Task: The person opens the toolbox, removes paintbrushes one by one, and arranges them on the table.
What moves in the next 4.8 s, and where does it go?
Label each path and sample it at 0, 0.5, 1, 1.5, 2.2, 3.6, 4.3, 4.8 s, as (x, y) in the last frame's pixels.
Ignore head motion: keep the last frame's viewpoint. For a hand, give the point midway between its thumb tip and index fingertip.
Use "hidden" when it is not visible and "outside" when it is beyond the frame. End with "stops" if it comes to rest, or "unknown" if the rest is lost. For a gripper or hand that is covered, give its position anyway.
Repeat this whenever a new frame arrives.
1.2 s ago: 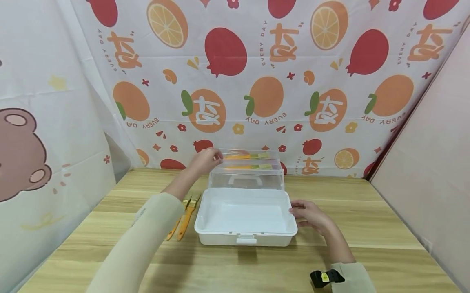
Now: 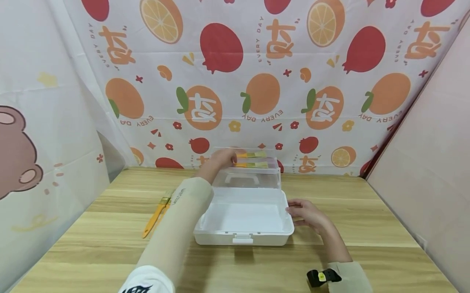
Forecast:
orange-handled paintbrush: (245, 164) (244, 164) (244, 165) (243, 163) (244, 161) (222, 161) (206, 172) (194, 177)
left hand: (223, 164) (215, 163) (218, 165) (220, 163) (219, 163) (192, 166) (177, 179) (166, 185)

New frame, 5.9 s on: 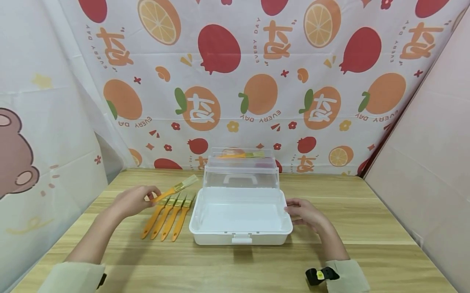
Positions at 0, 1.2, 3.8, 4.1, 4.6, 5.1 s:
orange-handled paintbrush: (171, 192) (152, 198) (146, 213) stops
left hand: (144, 204) (134, 206) (128, 216) (139, 198) (193, 153) (219, 150)

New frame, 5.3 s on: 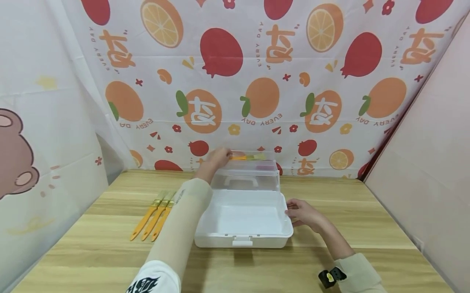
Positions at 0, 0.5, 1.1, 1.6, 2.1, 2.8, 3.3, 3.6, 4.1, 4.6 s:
orange-handled paintbrush: (244, 157) (245, 158) (245, 158) (243, 156) (244, 156) (244, 166) (243, 167) (243, 166) (237, 160) (228, 156)
left hand: (219, 156) (220, 158) (223, 159) (221, 157) (222, 157) (222, 167) (222, 168) (226, 165) (214, 162) (204, 159)

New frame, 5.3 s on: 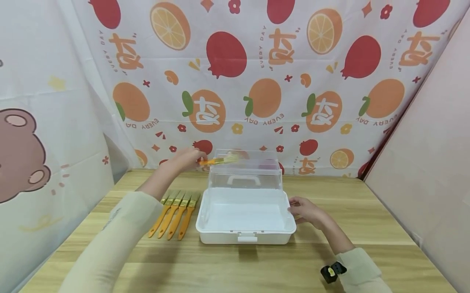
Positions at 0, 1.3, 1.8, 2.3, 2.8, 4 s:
orange-handled paintbrush: (215, 161) (184, 171) (172, 176) (165, 179) (155, 184) (143, 212)
left hand: (190, 165) (157, 178) (146, 184) (140, 187) (136, 192) (126, 216)

